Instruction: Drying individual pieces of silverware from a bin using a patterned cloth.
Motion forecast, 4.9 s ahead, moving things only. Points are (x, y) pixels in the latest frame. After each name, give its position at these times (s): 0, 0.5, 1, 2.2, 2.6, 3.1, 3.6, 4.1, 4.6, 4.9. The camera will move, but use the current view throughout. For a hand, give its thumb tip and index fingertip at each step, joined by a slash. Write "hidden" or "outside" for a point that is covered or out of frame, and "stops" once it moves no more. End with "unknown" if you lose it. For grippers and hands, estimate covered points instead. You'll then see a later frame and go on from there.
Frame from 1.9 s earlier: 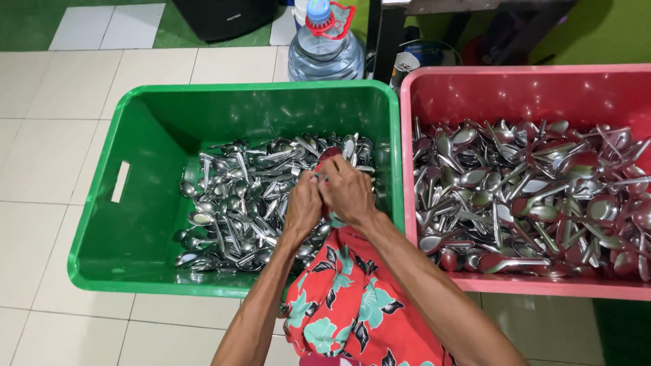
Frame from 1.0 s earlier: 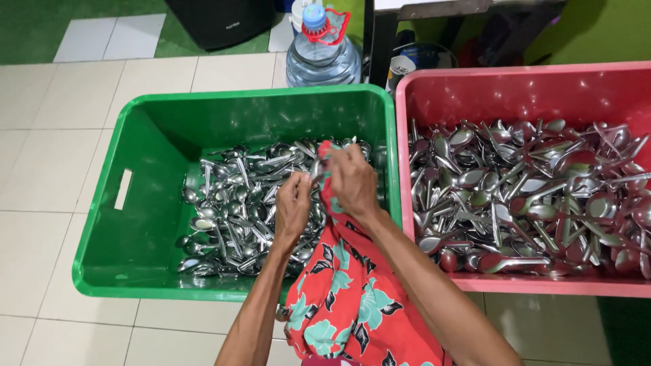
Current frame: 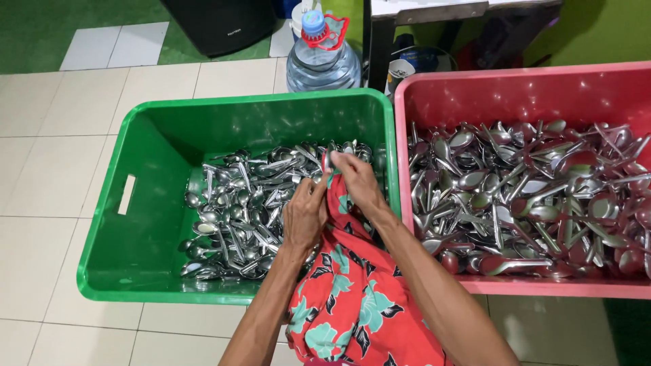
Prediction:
red floral cloth: (353, 288) (352, 288) (353, 291) (355, 298) (349, 293) (353, 302) (354, 300) (347, 288) (350, 290) (353, 300)
metal spoon: (325, 168) (324, 183) (310, 177) (288, 182) (278, 183) (284, 181) (279, 192) (307, 185) (303, 187) (294, 181)
left hand: (321, 193)/(330, 175) (313, 175)/(312, 170) (303, 162)/(322, 155) (270, 163)/(294, 157) (266, 163)/(276, 167) (261, 161)/(270, 170) (252, 167)/(274, 151) (304, 166)/(318, 162) (302, 169)/(306, 166) (283, 172)/(296, 167)
right hand: (329, 153)/(325, 154) (328, 165)/(332, 158) (309, 178)/(300, 189) (303, 205)/(293, 194) (319, 187)/(313, 180) (307, 201)/(305, 185) (307, 200)/(308, 195) (321, 171)/(315, 164) (317, 175)/(318, 157) (300, 200)/(292, 191)

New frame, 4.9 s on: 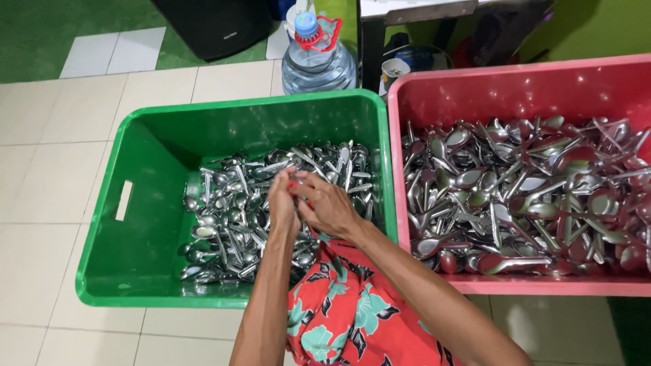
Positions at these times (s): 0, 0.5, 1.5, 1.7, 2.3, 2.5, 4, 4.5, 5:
red floral cloth: (351, 302) (346, 307) (345, 314) (346, 310) (345, 306) (345, 308) (346, 296) stops
metal spoon: (293, 183) (253, 184) hidden hidden hidden hidden hidden hidden hidden
left hand: (281, 174)/(295, 169) (233, 172)/(237, 171) (285, 196)/(287, 192) (291, 193)/(291, 192) (289, 201)/(290, 199) (288, 204)/(291, 203) (284, 169)/(293, 176) (279, 173)/(288, 181) (268, 169)/(276, 175)
right hand: (298, 202)/(290, 193) (313, 230)/(317, 232) (318, 236)/(324, 236) (317, 235)/(324, 235) (318, 232)/(322, 232) (318, 233)/(323, 233) (307, 188)/(304, 183) (306, 192)/(306, 188) (304, 195)/(309, 185)

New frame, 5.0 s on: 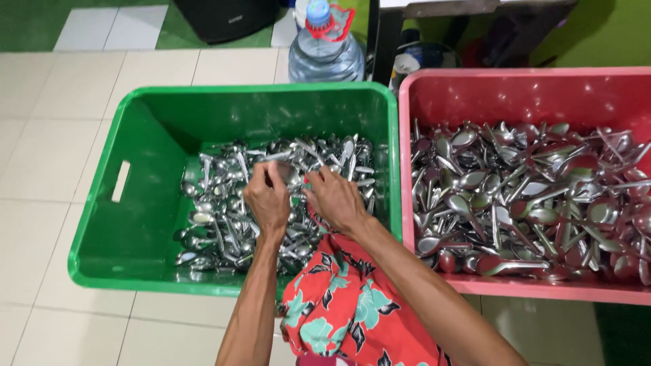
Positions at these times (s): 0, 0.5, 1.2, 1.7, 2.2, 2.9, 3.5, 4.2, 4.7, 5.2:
red floral cloth: (348, 297) (347, 291) (345, 290) (347, 296) (348, 286) (347, 285) (350, 283) (349, 291) stops
metal spoon: (286, 173) (292, 144) (296, 144) (266, 153) (324, 182) (323, 185) (316, 180) (330, 154) (313, 187) (290, 177)
left hand: (270, 163)/(278, 170) (263, 159)/(273, 160) (302, 171)/(312, 162) (274, 171)/(288, 166) (316, 188)/(324, 204) (319, 189)/(322, 193) (307, 184)/(315, 187) (314, 190)/(324, 187) (308, 156)/(325, 155) (267, 156)/(286, 151)
right hand: (306, 192)/(311, 181) (310, 189)/(313, 180) (310, 185)/(314, 178) (308, 200)/(308, 199) (334, 164)/(335, 153) (337, 157)/(329, 149) (331, 158)/(321, 145) (320, 171)/(326, 185) (307, 189)/(320, 204) (306, 199)/(315, 217)

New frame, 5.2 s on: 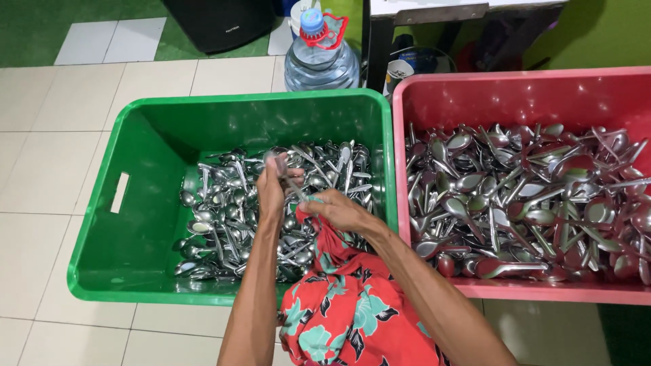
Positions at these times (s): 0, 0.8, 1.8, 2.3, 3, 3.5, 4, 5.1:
red floral cloth: (346, 298) (347, 295) (348, 277) (349, 273) (351, 275) (351, 278) (350, 283) (351, 287)
metal spoon: (290, 182) (319, 139) (304, 153) (300, 152) (315, 156) (324, 185) (321, 183) hidden
left hand: (268, 161)/(286, 156) (306, 170)/(320, 167) (321, 179)/(318, 191) (297, 171)/(303, 177) (304, 178)/(320, 179) (318, 191)/(330, 204) (319, 192)/(329, 206) (315, 192)/(318, 198)
right hand: (305, 204)/(314, 221) (313, 178)/(324, 196) (340, 167)/(343, 146) (346, 165)/(346, 176) (344, 163)/(348, 153) (352, 156)/(356, 149) (332, 167)/(337, 153) (324, 170)/(325, 157)

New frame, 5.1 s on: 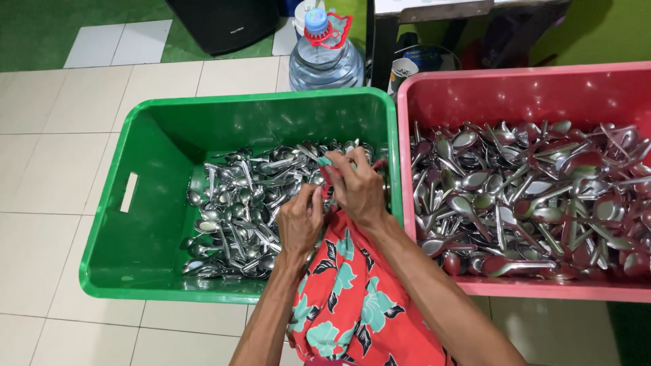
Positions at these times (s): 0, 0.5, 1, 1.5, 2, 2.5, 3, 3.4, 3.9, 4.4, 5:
red floral cloth: (354, 285) (355, 288) (353, 292) (353, 292) (354, 298) (349, 290) (351, 303) (357, 285) (350, 258) (349, 268) (352, 271)
metal spoon: hidden (333, 156) (314, 180) (280, 190) (302, 175) (279, 182) (243, 186) hidden hidden hidden hidden
left hand: (318, 191)/(321, 196) (321, 202)/(331, 188) (307, 160)/(326, 158) (257, 164)/(280, 157) (287, 160)/(311, 153) (266, 164)/(269, 167) (201, 198)/(212, 194) (327, 137)/(333, 130) (311, 182)/(315, 175) (293, 185)/(302, 189) (335, 195)/(346, 212)
right hand: (327, 168)/(327, 155) (315, 172)/(328, 184) (290, 193)/(298, 202) (314, 175)/(323, 220) (302, 197)/(293, 185) (315, 180)/(312, 169) (315, 216)/(319, 207) (326, 173)/(329, 173) (336, 162)/(338, 146) (335, 181)/(340, 180) (348, 154)/(350, 157)

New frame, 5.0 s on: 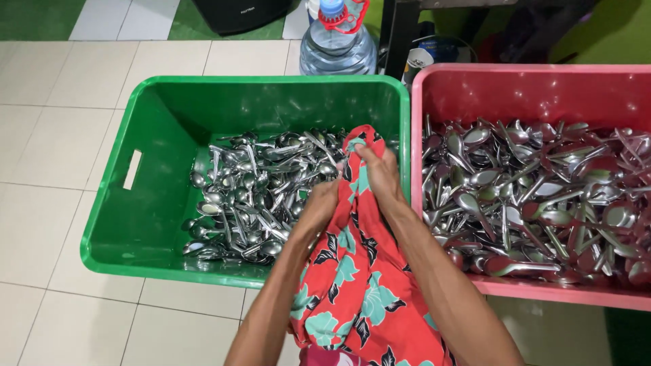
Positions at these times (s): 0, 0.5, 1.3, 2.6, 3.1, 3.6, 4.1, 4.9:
red floral cloth: (354, 264) (356, 269) (362, 268) (358, 276) (358, 285) stops
metal spoon: hidden hidden hidden (297, 172) (323, 155) (339, 208) (295, 164) (327, 190)
left hand: (339, 187)/(350, 205) (262, 202)/(262, 197) (254, 167)/(250, 165) (260, 172)/(265, 172) (301, 172)/(283, 163) (340, 229)/(339, 238) (308, 176)/(326, 178) (320, 192)/(330, 201)
right hand: (355, 146)/(357, 149) (352, 151)/(358, 144) (344, 155)/(354, 148) (358, 158)/(361, 138) (337, 186)/(343, 181) (346, 188)/(355, 194) (316, 204)/(330, 213) (338, 170)/(337, 166)

